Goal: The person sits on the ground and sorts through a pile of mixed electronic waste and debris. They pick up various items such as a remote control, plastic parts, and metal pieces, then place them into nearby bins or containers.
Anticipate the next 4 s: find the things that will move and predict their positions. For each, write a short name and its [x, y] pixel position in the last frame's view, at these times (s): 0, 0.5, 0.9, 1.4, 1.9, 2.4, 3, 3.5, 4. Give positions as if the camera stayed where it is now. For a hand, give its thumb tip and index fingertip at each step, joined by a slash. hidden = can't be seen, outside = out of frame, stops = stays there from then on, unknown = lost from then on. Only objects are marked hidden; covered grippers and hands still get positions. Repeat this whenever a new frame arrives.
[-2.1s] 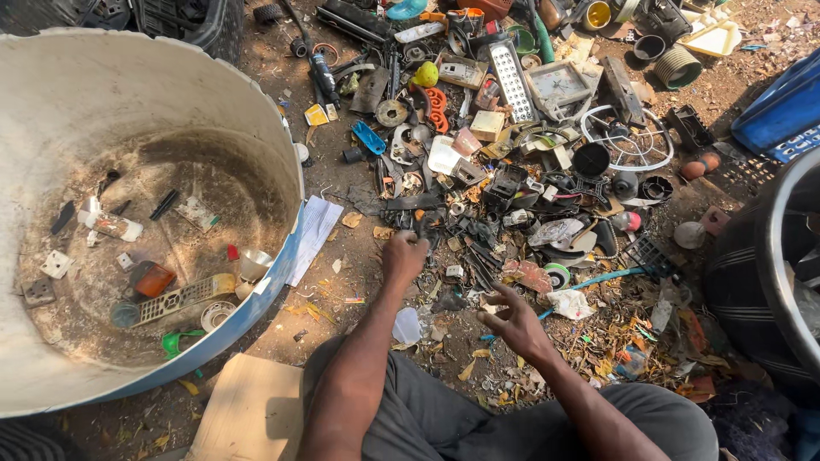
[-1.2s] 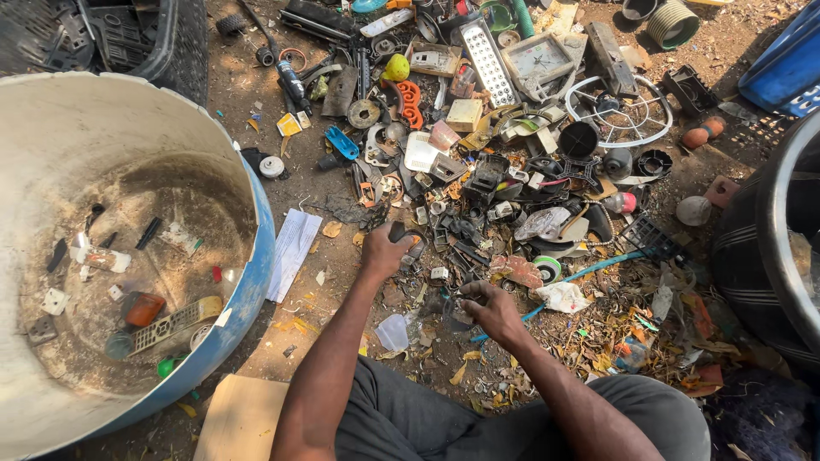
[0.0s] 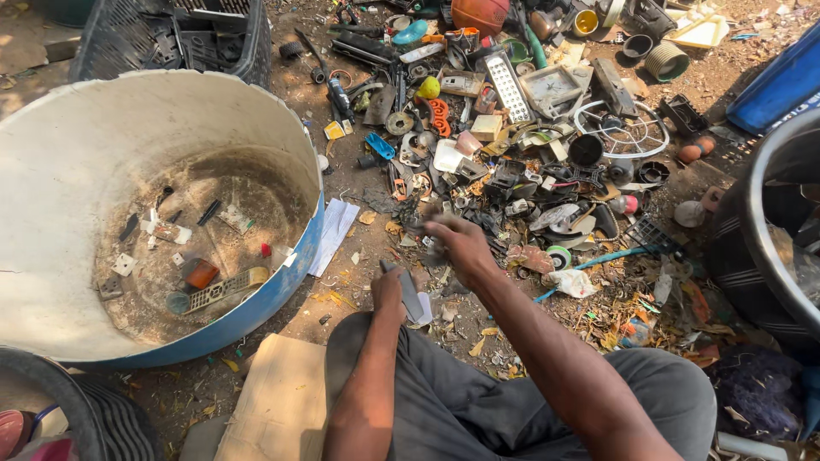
black ring-shaped plastic part: [388, 268] [146, 270] stops
flat black plastic piece: [410, 295] [455, 269] hidden hidden hidden hidden hidden hidden hidden
small teal plastic strip: hidden hidden hidden [478, 253] [431, 257] [432, 258] [396, 261] [410, 254] [402, 261]
left hand: [399, 268]/[397, 266] [430, 259]/[430, 250] [435, 264]/[435, 261] [443, 267]/[443, 267] [415, 248]/[434, 254] [441, 273]/[446, 273] [417, 267]/[405, 253] [424, 261]/[430, 262] [419, 261]/[426, 265]
right hand: [436, 228]/[429, 227] [470, 284]/[470, 279] [507, 248]/[517, 232] [475, 260]/[483, 251] [434, 283]/[444, 272] [461, 263]/[454, 269] [444, 220]/[448, 220] [429, 239]/[430, 236] [419, 157]/[421, 146]

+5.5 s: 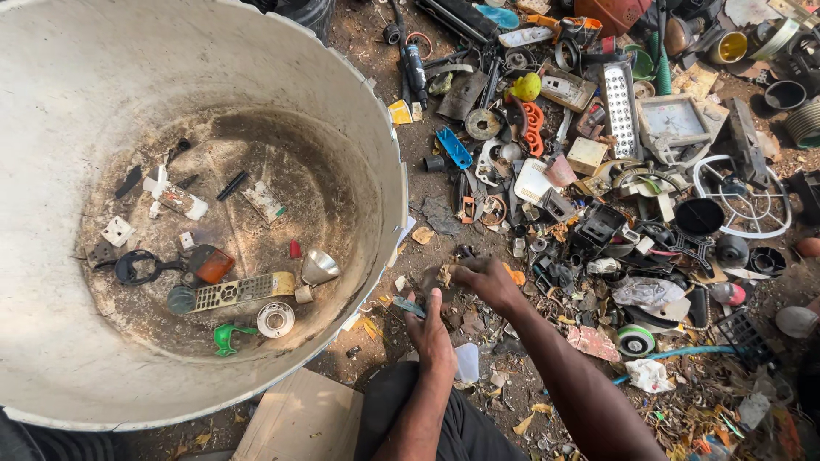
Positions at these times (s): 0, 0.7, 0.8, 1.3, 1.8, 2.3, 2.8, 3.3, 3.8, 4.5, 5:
thin blue hose: [653, 359] [653, 359] [653, 359] [653, 359] [653, 359] [653, 359] [653, 359] [653, 359] [653, 359] [618, 376] [610, 299]
small teal plastic strip: [409, 306] [422, 298] [425, 294] [506, 314] [504, 314] [500, 316] [489, 307] [482, 303] [474, 299] [476, 306] [475, 309]
flat grey scrap piece: [439, 215] [505, 270] [532, 299] [565, 355] [580, 367] [730, 411] [628, 394] outside hidden hidden hidden
dark round disc: hidden hidden hidden hidden [526, 351] [512, 353] [511, 341] [489, 328] [488, 331] [481, 341] [488, 345]
left hand: [434, 295]/[424, 295] [449, 298]/[443, 298] [456, 300]/[450, 300] [523, 333]/[523, 336] [517, 329]/[522, 339] [524, 329]/[526, 334] [513, 324]/[510, 314] [485, 308]/[493, 316] [490, 315]/[492, 306] [493, 322]/[487, 308] [497, 325]/[490, 312]
right hand: [459, 254]/[458, 257] [509, 278]/[512, 268] [548, 303]/[543, 298] [553, 344]/[549, 333] [570, 345]/[574, 348] [685, 390]/[685, 382] [618, 362]/[620, 341] [805, 416]/[810, 395] outside [663, 357]/[663, 353] [705, 351]/[709, 340]

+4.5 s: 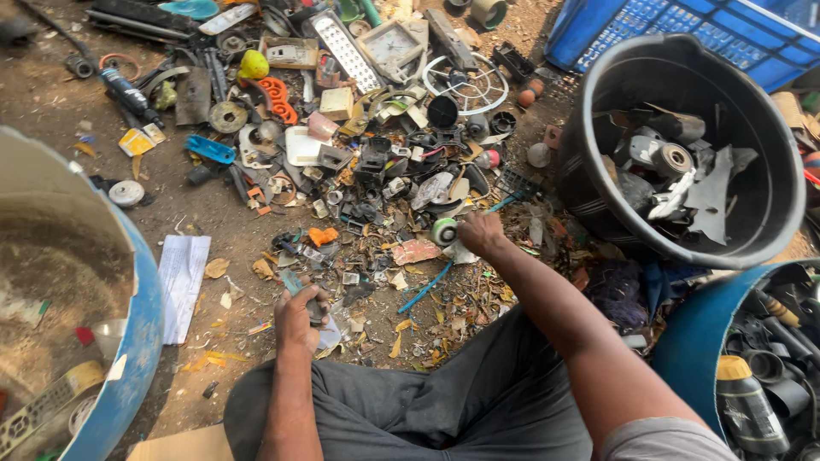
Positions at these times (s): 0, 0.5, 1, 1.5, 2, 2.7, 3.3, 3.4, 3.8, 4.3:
thin blue hose: [443, 270] [366, 216] hidden hidden hidden hidden hidden hidden hidden hidden
green and white wheel: [445, 232] [445, 232] [445, 232] [461, 232] [326, 299] outside stops
small teal plastic strip: [292, 282] [293, 285] [314, 272] [306, 277] [296, 278] hidden hidden hidden hidden hidden
dark round disc: [314, 309] [321, 308] [342, 300] [334, 305] hidden hidden hidden hidden hidden hidden
left hand: [313, 287]/[307, 278] [318, 288]/[311, 280] [333, 284]/[329, 269] [326, 284]/[321, 275] [314, 278]/[312, 275] [259, 282]/[266, 273] [282, 274]/[292, 276] stops
right hand: [469, 237]/[470, 234] [457, 217]/[457, 207] [586, 177]/[594, 161] [458, 228]/[459, 219] [402, 254]/[401, 247] [344, 282]/[345, 266] [330, 269]/[325, 260] [322, 269]/[323, 258] [331, 259]/[339, 242] [331, 257]/[336, 242]

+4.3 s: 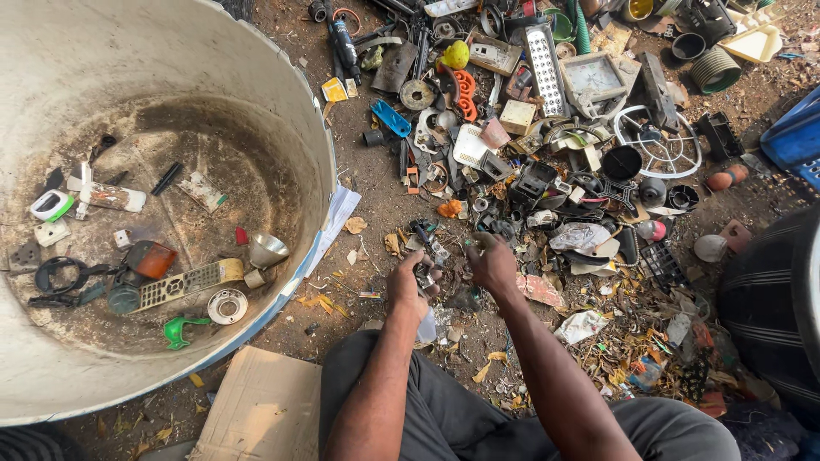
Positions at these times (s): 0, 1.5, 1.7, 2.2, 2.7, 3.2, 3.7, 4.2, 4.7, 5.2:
handful of small dark scrap parts: [425, 275] [398, 271] [401, 271] [409, 268] [389, 242] hidden hidden hidden hidden hidden
brown ring with a bunch of small scraps: hidden hidden hidden hidden hidden hidden [471, 299] [463, 285] [461, 282] [457, 291]
left hand: [418, 251]/[424, 258] [379, 245]/[387, 245] [381, 244]/[390, 244] [392, 244]/[399, 243] [367, 222]/[379, 233] [417, 274]/[422, 269] [463, 268]/[472, 281] [451, 260]/[469, 268] [468, 263]/[473, 272] [459, 266]/[465, 271]
right hand: [463, 257]/[471, 245] [459, 242]/[460, 237] [492, 240]/[491, 238] [443, 254]/[450, 260] [389, 224]/[389, 214] [477, 282]/[487, 281] [501, 303]/[504, 283] [501, 286]/[499, 276] [512, 277]/[513, 265] [504, 281]/[503, 280]

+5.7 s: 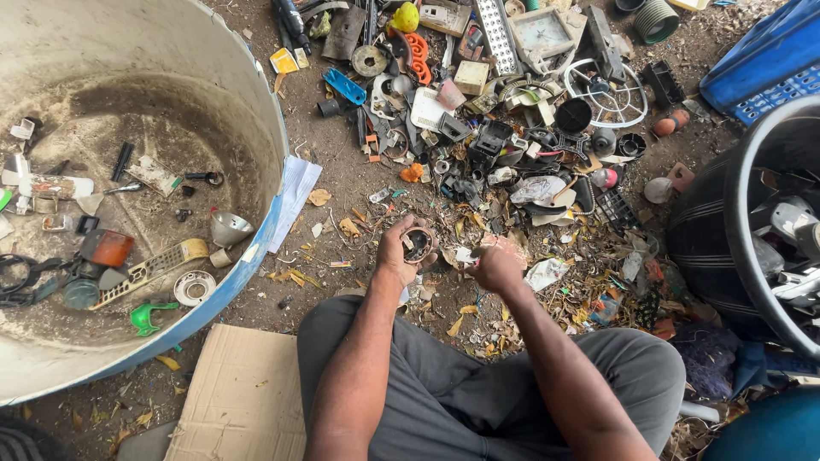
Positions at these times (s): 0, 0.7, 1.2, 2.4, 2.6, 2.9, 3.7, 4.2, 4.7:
brown ring with a bunch of small scraps: [416, 243] [413, 244] [413, 242] [417, 251] [385, 248] [349, 245] hidden hidden hidden
clear plastic scrap: hidden hidden hidden [462, 257] outside hidden hidden hidden hidden
left hand: [410, 216]/[423, 222] [405, 219]/[416, 224] [404, 219]/[415, 218] [401, 226]/[422, 234] [376, 244]/[390, 233] [323, 225]/[341, 224] [424, 273]/[407, 241] [406, 250]/[405, 242] [459, 265]/[464, 255]
right hand: [466, 267]/[470, 260] [467, 248]/[472, 248] [456, 254]/[463, 251] [461, 229]/[457, 220] [350, 330]/[346, 282] [469, 272]/[472, 243] [494, 253]/[495, 239] [473, 271]/[477, 254] [476, 270]/[472, 266]

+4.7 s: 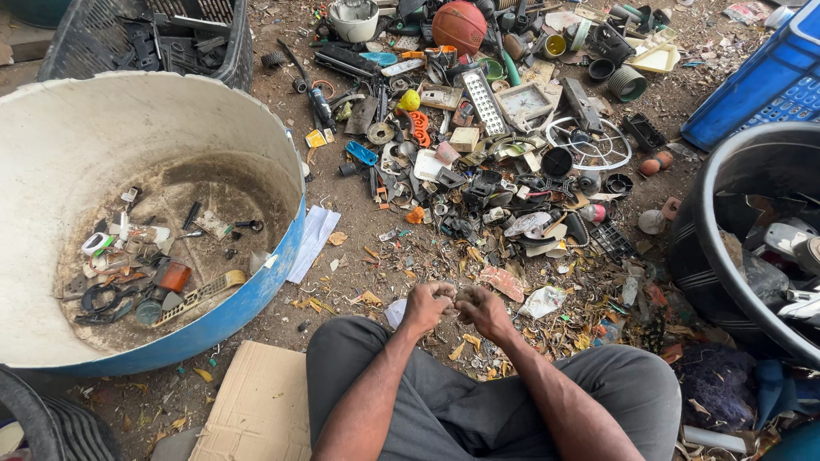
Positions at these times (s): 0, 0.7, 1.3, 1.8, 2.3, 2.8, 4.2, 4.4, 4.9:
small translucent plastic cup: [397, 312] [397, 312] [408, 275] [420, 276] [513, 279] [483, 293] [467, 298] [476, 292] [453, 294]
left hand: [447, 299]/[452, 290] [388, 287]/[376, 278] [400, 280]/[394, 281] [418, 280]/[421, 277] [403, 287]/[398, 285] [419, 308]/[409, 300] [398, 280]/[400, 278] [429, 295]/[423, 293] [434, 290]/[424, 287]
right hand: [460, 301]/[457, 298] [488, 287]/[491, 273] [479, 299]/[474, 287] [451, 315]/[448, 305] [514, 282]/[517, 278] [489, 294]/[488, 290] [476, 299]/[474, 284] [488, 293]/[487, 280] [471, 295]/[472, 276]

